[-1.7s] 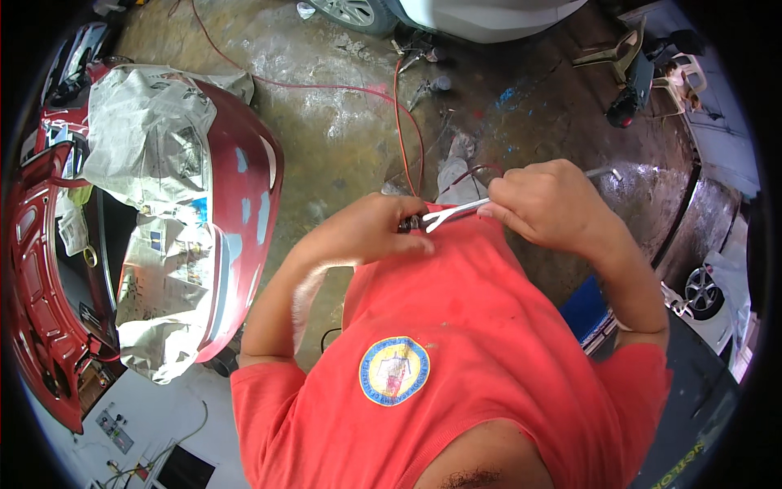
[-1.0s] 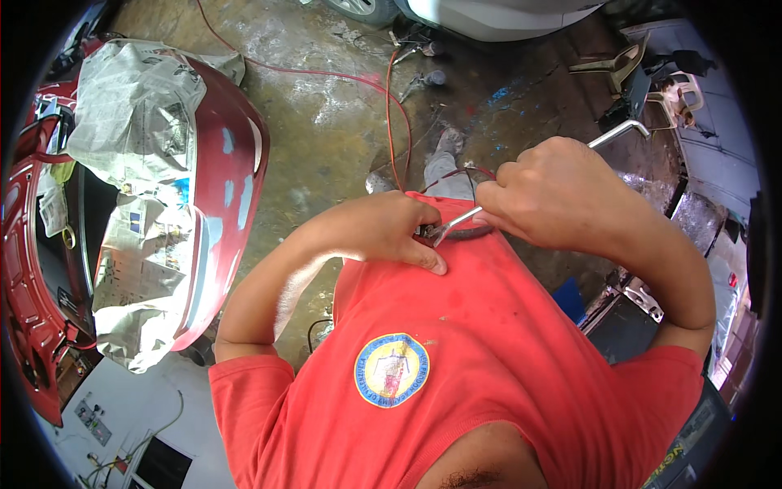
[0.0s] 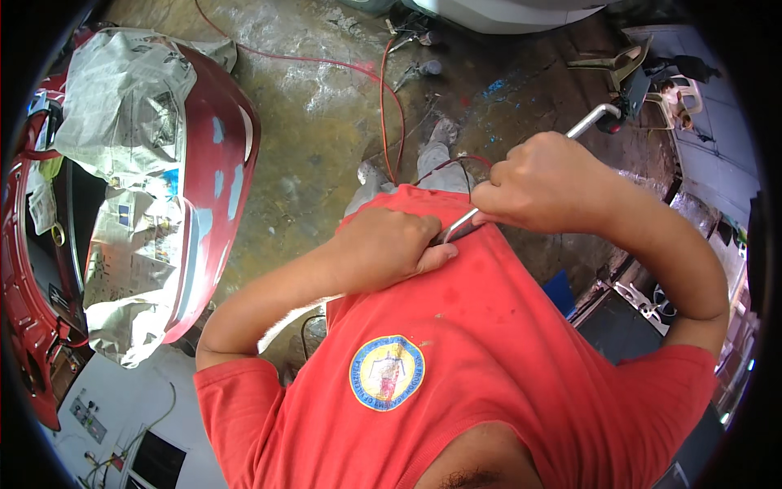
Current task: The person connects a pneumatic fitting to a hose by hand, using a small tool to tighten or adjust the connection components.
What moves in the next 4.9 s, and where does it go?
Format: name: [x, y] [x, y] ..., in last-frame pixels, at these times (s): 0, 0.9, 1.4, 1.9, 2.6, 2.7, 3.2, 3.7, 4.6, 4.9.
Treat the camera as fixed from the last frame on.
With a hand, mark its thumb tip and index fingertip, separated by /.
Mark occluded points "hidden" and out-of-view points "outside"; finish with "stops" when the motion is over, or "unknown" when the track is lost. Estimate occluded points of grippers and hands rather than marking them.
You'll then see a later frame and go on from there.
red air hose with metal coupler: [437, 237] [420, 131] [413, 161] [402, 106] [428, 90] [434, 110] [446, 130] [449, 134] [433, 99] [395, 91]
forked metal pry tool with bent end: [528, 172] [471, 182] [493, 162] [482, 158] [528, 180] [541, 181] [555, 200] [548, 194] [489, 194] [508, 183]
left hand: [453, 256]/[420, 247] [430, 137]/[422, 126] [416, 170]/[412, 158] [401, 119]/[404, 97] [403, 76]/[438, 79] [430, 113]/[468, 121] [471, 179]/[465, 138] [479, 181]/[460, 146] [467, 132]/[450, 98] [369, 85]/[423, 86]
right hand: [492, 217]/[516, 199] [453, 167]/[457, 184] [459, 145]/[464, 135] [444, 137]/[449, 150] [509, 169]/[493, 152] [524, 172]/[512, 151] [517, 192]/[503, 154] [503, 187]/[487, 153] [474, 143]/[450, 144] [481, 155]/[460, 147]

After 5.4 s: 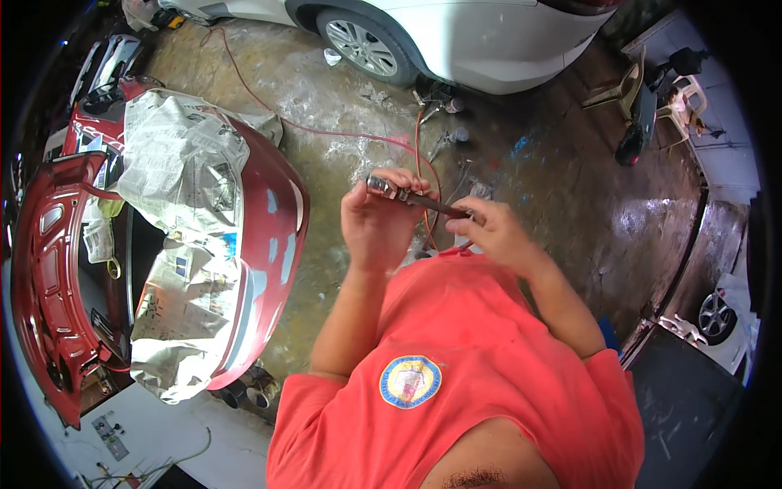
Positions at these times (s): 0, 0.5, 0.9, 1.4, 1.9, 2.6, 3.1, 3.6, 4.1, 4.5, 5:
red air hose with metal coupler: [397, 193] [433, 273] [439, 285] [443, 286] [445, 292] [452, 296] [458, 273] [452, 282] [454, 281] [459, 284] [460, 266]
forked metal pry tool with bent end: [495, 232] [528, 268] [533, 264] [521, 253] [516, 241] [519, 252] [520, 280] [526, 263] [524, 280] [522, 279] [517, 277]
left hand: [348, 183]/[390, 177] [437, 291]/[427, 268] [453, 303]/[443, 295] [449, 298]/[449, 294] [451, 304]/[459, 291] [457, 308]/[462, 297] [462, 280]/[458, 273] [456, 294]/[452, 293] [459, 293]/[459, 291] [462, 294]/[459, 288] [464, 273]/[458, 266]
right hand: [453, 227]/[452, 219] [490, 275]/[497, 266] [494, 286]/[480, 259] [486, 287]/[467, 279] [484, 282]/[463, 274] [486, 288]/[472, 281] [481, 278]/[473, 263] [485, 278]/[481, 269] [482, 283]/[485, 278] [486, 283]/[490, 279] [479, 272]/[486, 269]

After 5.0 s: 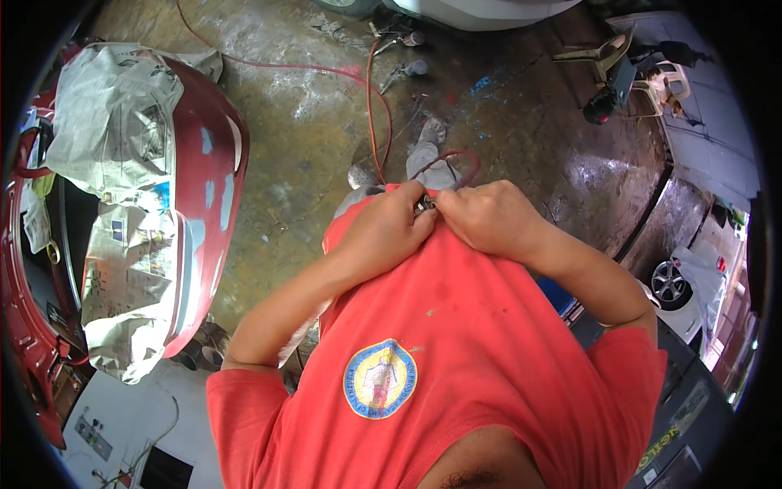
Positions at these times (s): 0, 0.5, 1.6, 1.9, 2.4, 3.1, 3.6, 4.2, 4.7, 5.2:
red air hose with metal coupler: [425, 204] [430, 177] [347, 17] [393, 113] [428, 137] [435, 144] [430, 139] [430, 138] [382, 124] [350, 128]
forked metal pry tool with bent end: [495, 221] [492, 224] [471, 145] [479, 160] [532, 158] [541, 164] [524, 168] [519, 189] [510, 213] [492, 185]
left hand: [431, 213]/[422, 205] [437, 184]/[424, 174] [342, 36]/[372, 35] [391, 141]/[402, 123] [413, 145]/[422, 178] [428, 153]/[435, 181] [421, 146]/[433, 173] [397, 120]/[428, 153] [366, 96]/[399, 140] [317, 90]/[342, 96]
right hand: [448, 213]/[457, 210] [443, 190]/[456, 191] [484, 96]/[459, 99] [481, 114]/[461, 113] [476, 172]/[463, 153] [479, 177]/[480, 169] [472, 171]/[471, 165] [471, 169]/[470, 165] [486, 173]/[468, 170] [479, 132]/[455, 136]

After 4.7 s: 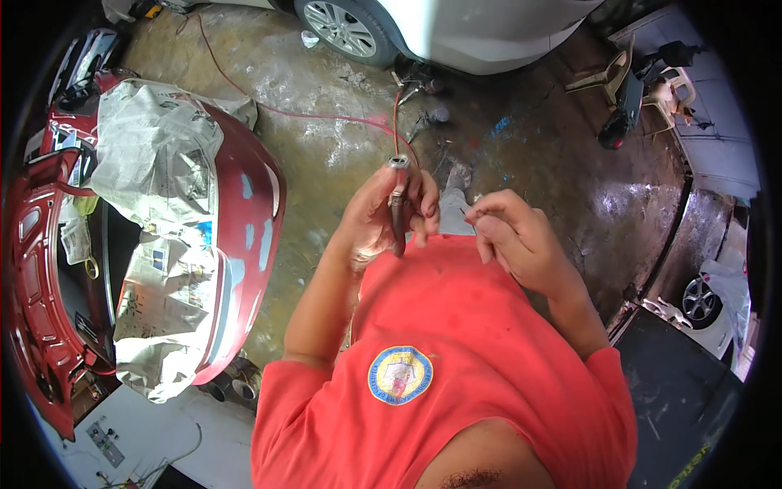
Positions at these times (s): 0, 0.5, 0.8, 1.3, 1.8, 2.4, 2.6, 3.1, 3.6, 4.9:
red air hose with metal coupler: [398, 181] [375, 183] [351, 176] [398, 234] [396, 219] [413, 227] [416, 232] [425, 241] [430, 245] [401, 141]
forked metal pry tool with bent end: [508, 248] [495, 226] [457, 225] [496, 210] [520, 195] [492, 221] [490, 240] [499, 235] [493, 248] [470, 212]
left hand: [384, 160]/[414, 193] [347, 152]/[367, 157] [316, 156]/[335, 153] [387, 237]/[410, 225] [403, 227]/[417, 219] [421, 243]/[438, 219] [421, 245]/[441, 220] [432, 259]/[450, 225] [439, 261]/[448, 230] [406, 166]/[414, 143]
right hand: [486, 216]/[472, 215] [481, 181]/[462, 186] [414, 219]/[413, 207] [457, 210]/[455, 203] [514, 133]/[496, 135] [456, 219]/[449, 204] [453, 235]/[446, 220] [451, 247]/[448, 235] [452, 250]/[448, 238] [452, 173]/[443, 175]

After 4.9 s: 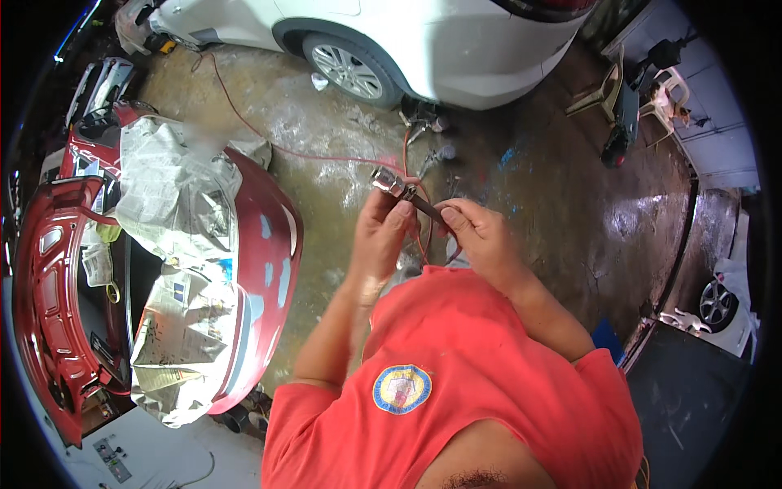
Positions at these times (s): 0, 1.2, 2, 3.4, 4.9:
red air hose with metal coupler: [400, 188] [413, 165] [418, 188] [415, 206] [386, 165]
forked metal pry tool with bent end: [464, 247] [564, 190] [549, 200] [516, 244] [475, 234]
left hand: [404, 210]/[411, 189] [371, 108]/[418, 166] [374, 119]/[434, 184] [351, 157]/[437, 227] [343, 134]/[388, 146]
right hand: [446, 214]/[439, 215] [492, 192]/[487, 183] [491, 197]/[492, 191] [467, 233]/[471, 226] [442, 222]/[462, 230]

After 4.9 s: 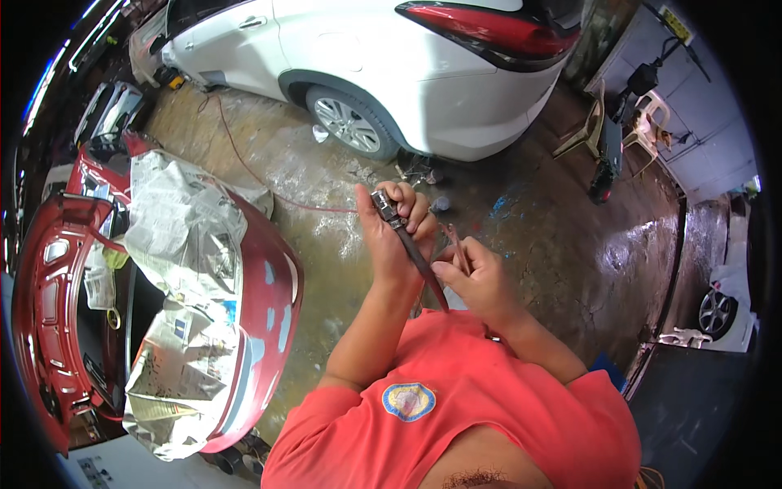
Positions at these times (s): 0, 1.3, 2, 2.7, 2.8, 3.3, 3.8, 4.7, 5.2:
red air hose with metal coupler: [391, 215] [400, 246] [373, 218] [451, 301] [449, 302] [454, 311] [452, 318] [461, 327] [461, 325]
forked metal pry tool with bent end: [468, 274] [502, 262] [514, 268] [531, 317] [532, 315] [523, 316] [516, 303] [512, 316] [523, 316]
left hand: [354, 187]/[393, 198] [402, 251]/[419, 235] [370, 234]/[366, 214] [448, 313]/[447, 305] [449, 310]/[449, 300] [450, 322]/[451, 310] [450, 327]/[451, 317] [461, 333]/[454, 330] [462, 331]/[456, 326]
right hand: [439, 264]/[457, 270] [506, 234]/[489, 223] [506, 251]/[497, 236] [483, 297]/[477, 291] [481, 300]/[480, 296] [475, 314]/[483, 310] [473, 316]/[476, 310] [482, 326]/[483, 321] [480, 327]/[482, 323]

